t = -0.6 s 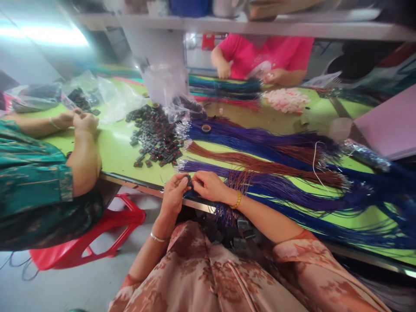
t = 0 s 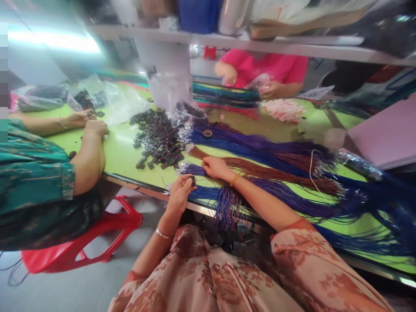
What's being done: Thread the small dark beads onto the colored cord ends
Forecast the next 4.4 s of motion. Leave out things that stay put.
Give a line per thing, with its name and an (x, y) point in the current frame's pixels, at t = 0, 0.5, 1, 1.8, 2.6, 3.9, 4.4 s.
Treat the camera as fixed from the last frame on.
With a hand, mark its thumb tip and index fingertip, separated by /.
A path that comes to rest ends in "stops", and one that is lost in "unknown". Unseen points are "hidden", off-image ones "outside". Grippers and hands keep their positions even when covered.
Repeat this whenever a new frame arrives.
purple cord with metal tip: hidden hidden (190, 166) (198, 180) (198, 182) hidden hidden
brown cord with metal tip: hidden hidden hidden hidden hidden (191, 148) (202, 176)
right hand: (205, 166)/(204, 167) (205, 167)/(206, 168) (191, 164)/(193, 167) (201, 182)/(203, 185) (199, 183)/(200, 186) (194, 150)/(195, 152) (204, 176)/(205, 179)

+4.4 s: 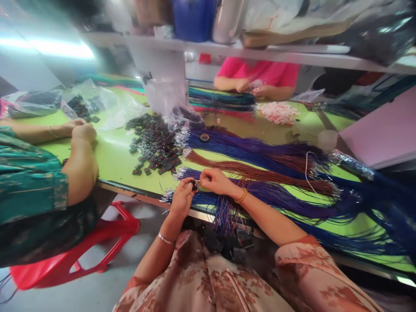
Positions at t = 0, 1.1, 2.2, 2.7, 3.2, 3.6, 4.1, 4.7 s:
small black connector bead: hidden hidden hidden (166, 177) (173, 180) (180, 184) (188, 187) (190, 191)
left hand: (193, 183)/(192, 180) (197, 186)/(196, 182) (161, 174)/(161, 170) (171, 180)/(167, 173) (174, 180)/(172, 174) (180, 184)/(179, 177) (188, 187)/(188, 180) (192, 192)/(188, 185)
right hand: (202, 182)/(203, 184) (202, 181)/(203, 184) (196, 190)/(197, 189) (197, 190)/(198, 191) (197, 188)/(198, 190) (194, 188)/(196, 189) (196, 190)/(201, 192) (194, 195)/(196, 198)

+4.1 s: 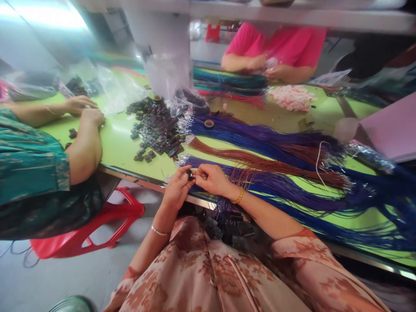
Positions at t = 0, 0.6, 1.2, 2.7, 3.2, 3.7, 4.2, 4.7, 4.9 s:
brown cord with metal tip: hidden hidden hidden hidden hidden hidden hidden (190, 149) (199, 166)
right hand: (197, 178)/(202, 180) (195, 183)/(198, 186) (202, 158)/(202, 160) (201, 175)/(203, 178) (200, 177)/(201, 179) (199, 165)/(200, 169) (202, 147)/(203, 146) (192, 152)/(192, 154) (201, 167)/(202, 168)

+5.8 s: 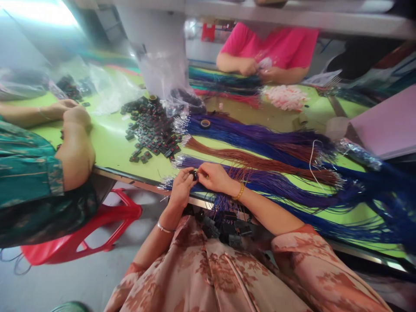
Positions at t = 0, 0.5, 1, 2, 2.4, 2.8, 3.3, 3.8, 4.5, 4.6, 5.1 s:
small black connector bead: hidden hidden hidden (155, 157) (179, 169) (185, 169) (184, 173) (186, 173) (190, 171) (192, 173) (194, 174)
purple cord with metal tip: hidden hidden hidden hidden hidden hidden hidden hidden (188, 162) (194, 168) (198, 174)
left hand: (195, 175)/(192, 170) (246, 230)/(257, 219) (173, 159)/(176, 154) (159, 157)/(157, 155) (179, 169)/(178, 161) (185, 171)/(184, 163) (186, 176)/(183, 169) (188, 176)/(186, 169) (190, 174)/(188, 167) stops
right hand: (198, 176)/(198, 177) (201, 168)/(201, 171) (193, 174)/(193, 176) (187, 174)/(187, 174) (190, 171)/(191, 174) (193, 172)/(193, 174) (189, 177)/(190, 180) (201, 155)/(201, 157) (190, 161)/(191, 165) (195, 167)/(197, 171) (200, 176)/(203, 179)

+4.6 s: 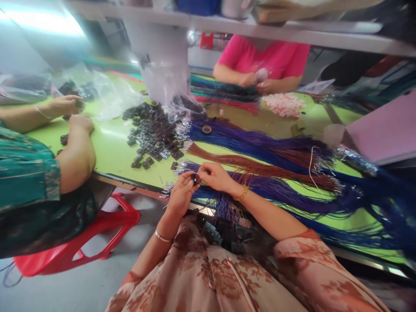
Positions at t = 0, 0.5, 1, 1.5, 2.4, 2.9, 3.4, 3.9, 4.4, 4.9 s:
brown cord with metal tip: hidden hidden hidden hidden hidden (192, 150) (202, 176) (203, 177) (204, 178) hidden
left hand: (194, 181)/(192, 173) (196, 181)/(194, 174) (196, 182)/(192, 174) (199, 182)/(194, 175) (199, 178)/(195, 173) (198, 179)/(195, 174) (197, 178)/(194, 172) (201, 180)/(196, 173) (203, 183)/(200, 176) (232, 220)/(236, 210)
right hand: (199, 173)/(200, 178) (203, 183)/(206, 186) (201, 181)/(205, 186) (202, 182)/(203, 186) (210, 152)/(210, 152) (195, 154)/(195, 156) (205, 179)/(206, 180) (204, 178)/(205, 179) (207, 176)/(207, 179) (198, 186)/(198, 187)

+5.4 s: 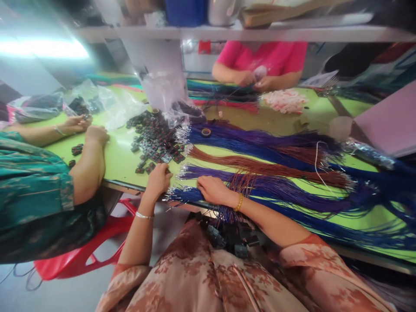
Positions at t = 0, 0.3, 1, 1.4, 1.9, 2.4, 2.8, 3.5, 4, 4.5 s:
small black connector bead: hidden hidden (178, 179) (188, 186) (192, 189) (193, 190) (191, 192) (195, 192) (196, 186) (197, 185)
purple cord with metal tip: hidden hidden hidden hidden hidden hidden hidden (187, 170) (201, 183) (202, 185)
left hand: (171, 173)/(174, 169) (163, 172)/(161, 171) (177, 177)/(178, 171) (189, 184)/(190, 177) (193, 188)/(192, 181) (194, 188)/(191, 183) (194, 194)/(192, 188) (196, 191)/(195, 186) (195, 184)/(194, 178) (197, 185)/(196, 179)
right hand: (200, 188)/(200, 189) (199, 189)/(200, 189) (194, 191)/(195, 193) (197, 187)/(201, 192) (196, 191)/(201, 195) (198, 192)/(199, 195) (199, 178)/(200, 179) (191, 171)/(190, 173) (202, 185)/(204, 187) (204, 189)/(206, 191)

